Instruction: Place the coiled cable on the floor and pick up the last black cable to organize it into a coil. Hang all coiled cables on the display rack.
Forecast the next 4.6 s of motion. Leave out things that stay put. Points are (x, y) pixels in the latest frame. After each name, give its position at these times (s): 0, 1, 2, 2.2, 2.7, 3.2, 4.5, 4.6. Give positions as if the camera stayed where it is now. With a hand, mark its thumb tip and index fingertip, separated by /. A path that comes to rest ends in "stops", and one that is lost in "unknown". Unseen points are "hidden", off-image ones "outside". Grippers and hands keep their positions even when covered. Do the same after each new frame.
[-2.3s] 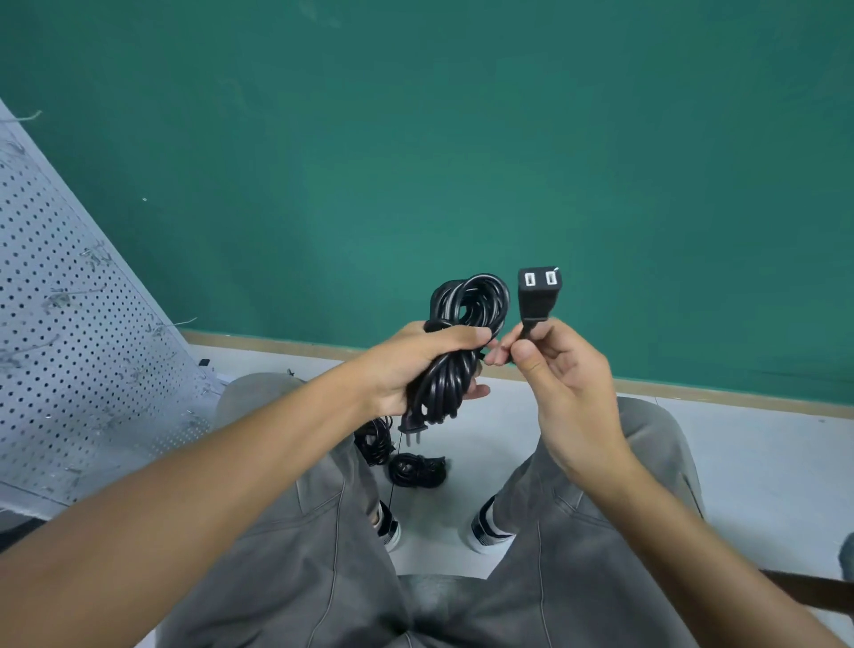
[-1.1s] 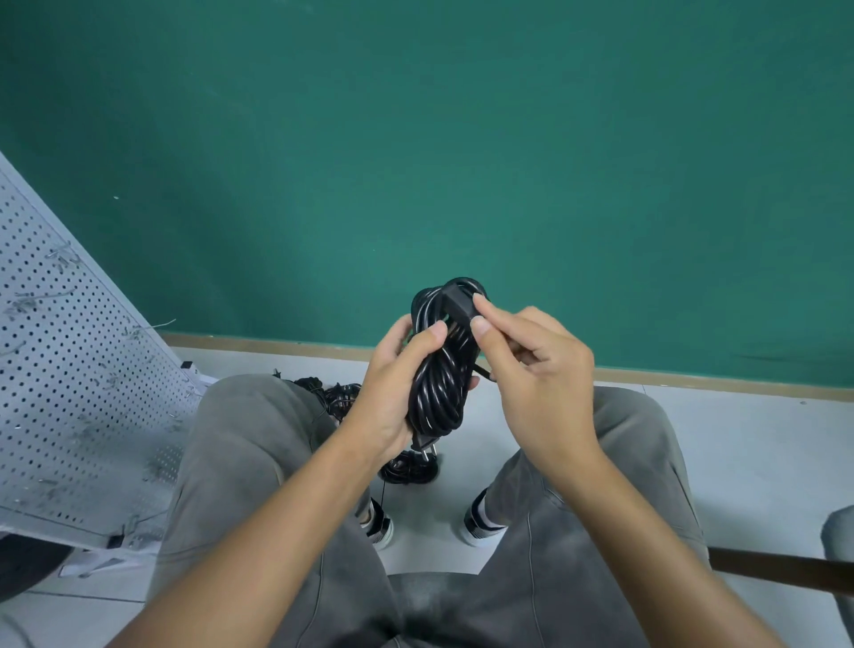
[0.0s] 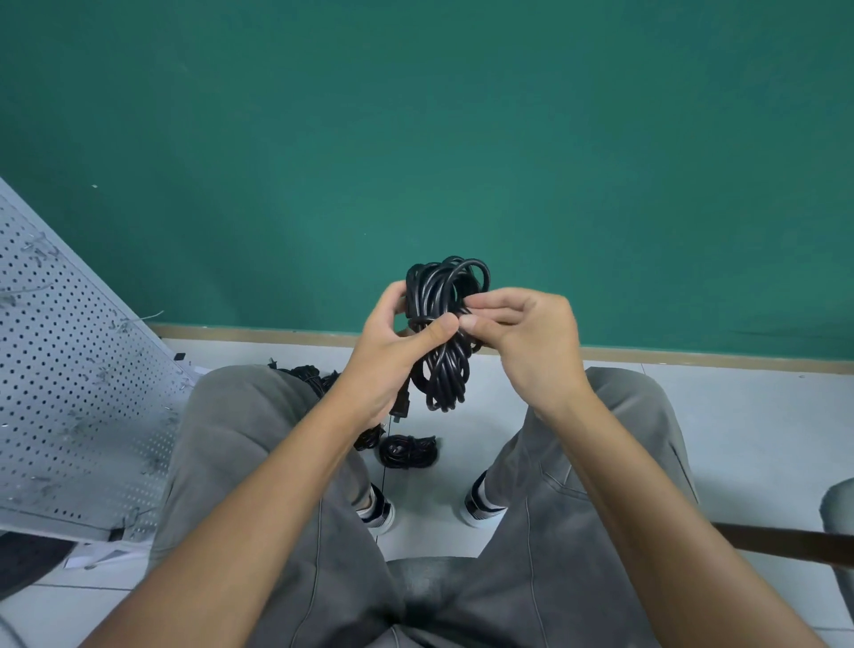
black coiled extension cord with two-slot socket: (442, 330) (486, 321) (381, 303) (334, 297) (5, 353) outside outside outside
left hand: (461, 316)/(443, 289) (448, 292)/(467, 274) (361, 243)/(379, 253) (306, 241)/(337, 252) outside outside outside outside
right hand: (460, 321)/(465, 303) (473, 281)/(469, 281) (366, 271)/(407, 232) (324, 265)/(360, 219) (16, 315)/outside outside outside outside

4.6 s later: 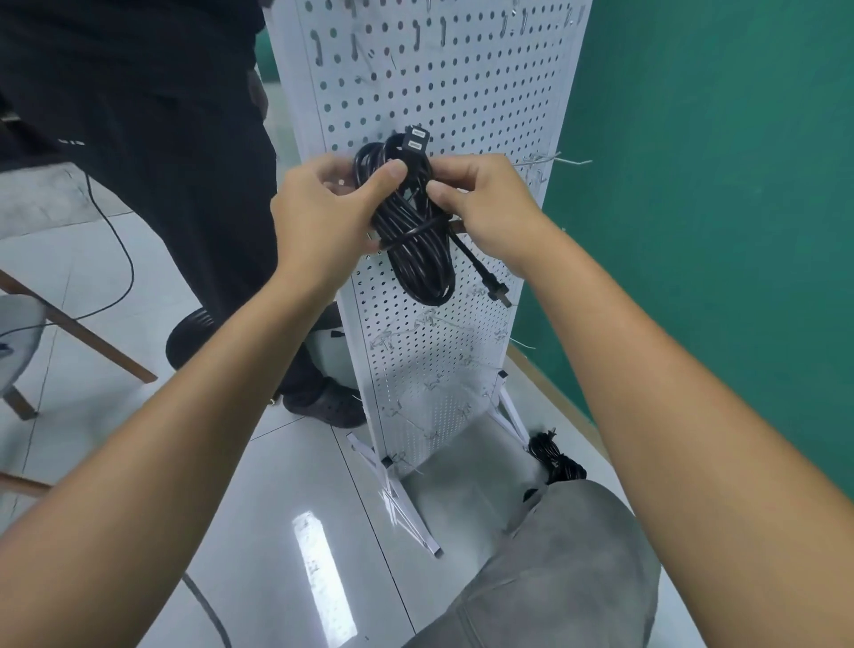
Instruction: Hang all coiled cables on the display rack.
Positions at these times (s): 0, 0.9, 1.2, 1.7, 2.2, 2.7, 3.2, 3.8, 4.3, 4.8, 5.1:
black coiled extension cord with two-slot socket: (410, 218) (532, 173) stops
thick black coiled power cable: hidden hidden hidden (574, 464) (568, 471) (554, 448) (592, 377) (589, 311) (536, 28) outside outside
black coiled cable with wrapped middle: hidden hidden hidden (606, 501) (596, 513) (598, 500) (655, 404) (703, 350) (730, 149) (694, 58) (675, 71)
left hand: (401, 165)/(383, 176) (466, 283)/(428, 260) (569, 413)/(552, 398) (572, 473)/(544, 453) (583, 491)/(567, 481) (561, 468)/(555, 446) (607, 395)/(576, 365) (628, 323)/(548, 289) (595, 65)/(467, 19) outside outside
right hand: (439, 193)/(410, 173) (491, 281)/(494, 240) (601, 403)/(604, 364) (598, 486)/(603, 464) (586, 504)/(592, 485) (594, 491)/(599, 488) (659, 392)/(661, 390) (706, 319)/(707, 319) (716, 111)/(724, 111) (673, 18)/(682, 31) (652, 32)/(662, 44)

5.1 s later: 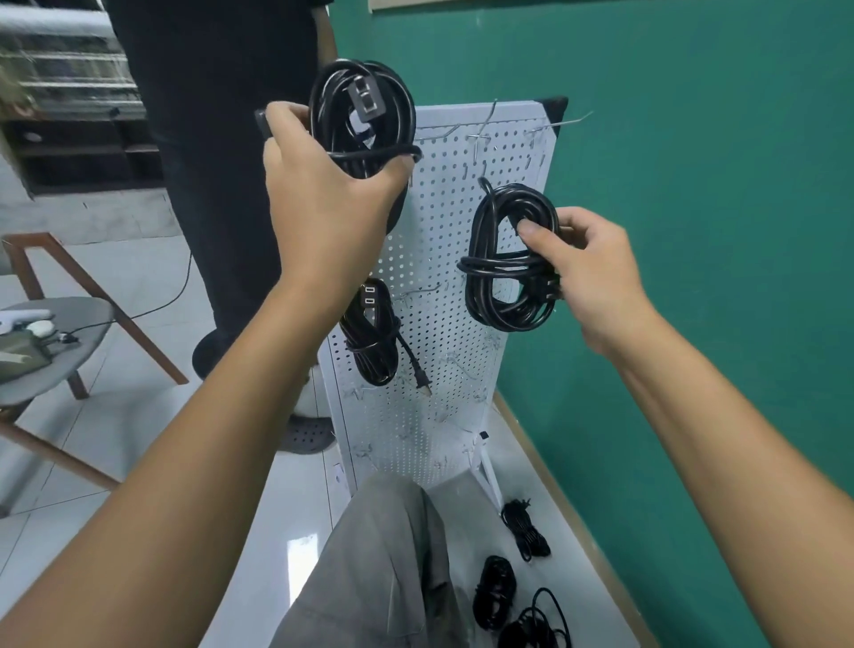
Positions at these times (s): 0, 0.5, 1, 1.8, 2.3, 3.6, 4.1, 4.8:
thick black coiled power cable: (364, 136) (383, 120) (358, 150) (358, 178) (341, 193) stops
black coiled cable with wrapped middle: (511, 258) (495, 256) (490, 245) (464, 147) (446, 176) hidden hidden hidden
small oval black coiled cable: (494, 592) (494, 592) (494, 592) (494, 592) (494, 592) (494, 592) (497, 586) (500, 557)
tightly bundled black power cable: (524, 529) (524, 529) (524, 529) (524, 529) (524, 529) (524, 529) (521, 521) (542, 518)
left hand: (409, 148)/(330, 127) (419, 136)/(344, 108) (394, 170)/(323, 140) (385, 193)/(316, 141) (407, 216)/(376, 196) (520, 552)/(500, 527) (512, 581)/(479, 571) (506, 555)/(484, 551)
right hand: (519, 220)/(526, 228) (503, 220)/(509, 229) (497, 210)/(502, 216) (471, 114)/(486, 113) (456, 145)/(447, 166) (589, 548)/(591, 538) (523, 529)/(538, 513) (533, 529)/(542, 521)

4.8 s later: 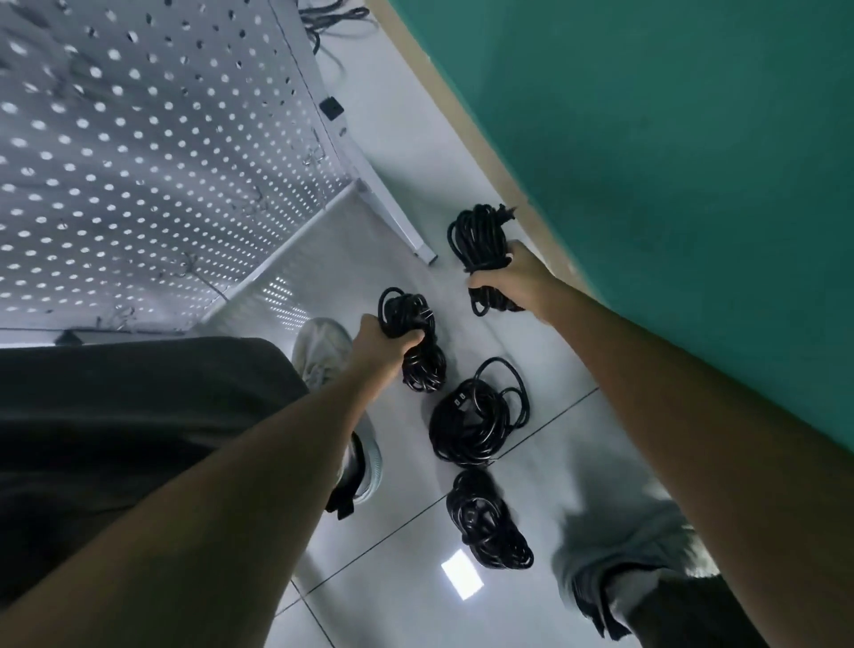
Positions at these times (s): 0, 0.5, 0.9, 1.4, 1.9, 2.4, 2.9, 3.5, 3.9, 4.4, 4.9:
small oval black coiled cable: (414, 339) (401, 278) hidden hidden hidden outside outside hidden hidden outside outside
tightly bundled black power cable: (484, 257) (560, 230) hidden hidden hidden hidden hidden hidden hidden hidden hidden
left hand: (426, 331)/(390, 330) (387, 223)/(387, 236) unknown
right hand: (468, 282)/(484, 258) (498, 288)/(539, 225) unknown

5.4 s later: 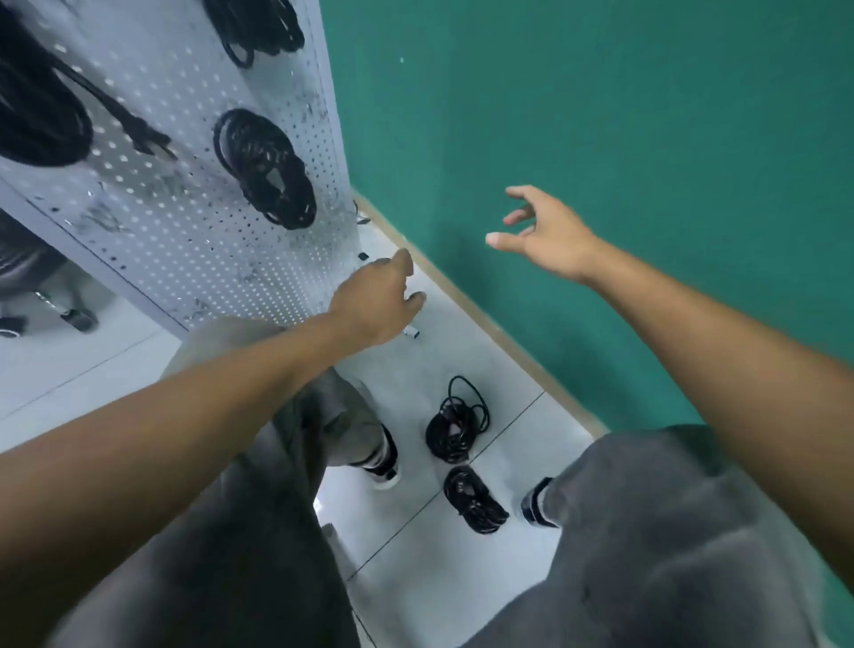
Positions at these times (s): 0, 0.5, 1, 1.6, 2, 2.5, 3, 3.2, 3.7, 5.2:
round black coiled cable with loose loop: (455, 426) (455, 426) (452, 429) (447, 431) (447, 416) (445, 299) (433, 242) (435, 230) (425, 172) outside
left hand: (421, 292)/(405, 273) (435, 361)/(420, 350) (433, 361)/(418, 352) (429, 373)/(414, 367) (436, 371)/(421, 365) (446, 297)/(419, 299) (423, 246)/(431, 260) (410, 214)/(436, 234) (357, 56)/(448, 165) outside
right hand: (485, 241)/(506, 198) (464, 406)/(486, 373) (453, 430)/(478, 401) (452, 430)/(468, 412) (450, 407)/(462, 397) (455, 299)/(463, 280) (455, 226)/(436, 174) (461, 205)/(428, 168) (453, 137)/(382, 90) outside

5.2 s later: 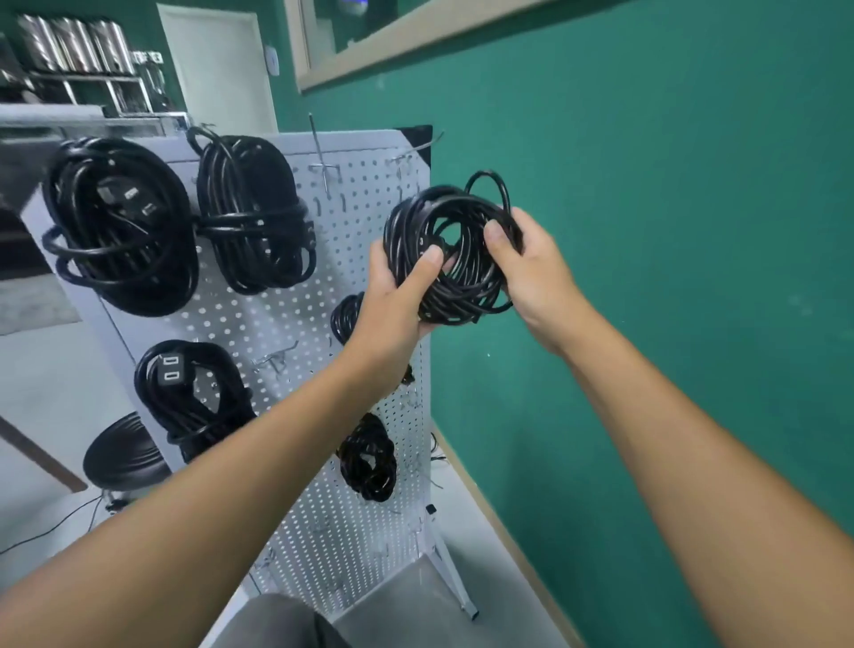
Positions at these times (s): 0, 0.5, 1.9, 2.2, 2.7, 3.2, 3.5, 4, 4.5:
round black coiled cable with loose loop: (450, 254) (444, 150) (411, 181) (410, 185) hidden hidden hidden hidden hidden
left hand: (438, 252)/(425, 236) (431, 142)/(414, 140) (426, 208)/(361, 194) (440, 270)/(400, 260) (477, 553)/(462, 523) outside outside outside outside/(474, 624)
right hand: (485, 222)/(473, 218) (482, 119)/(471, 126) (440, 196)/(470, 149) (467, 236)/(487, 188) (524, 493)/(535, 447) outside outside outside outside

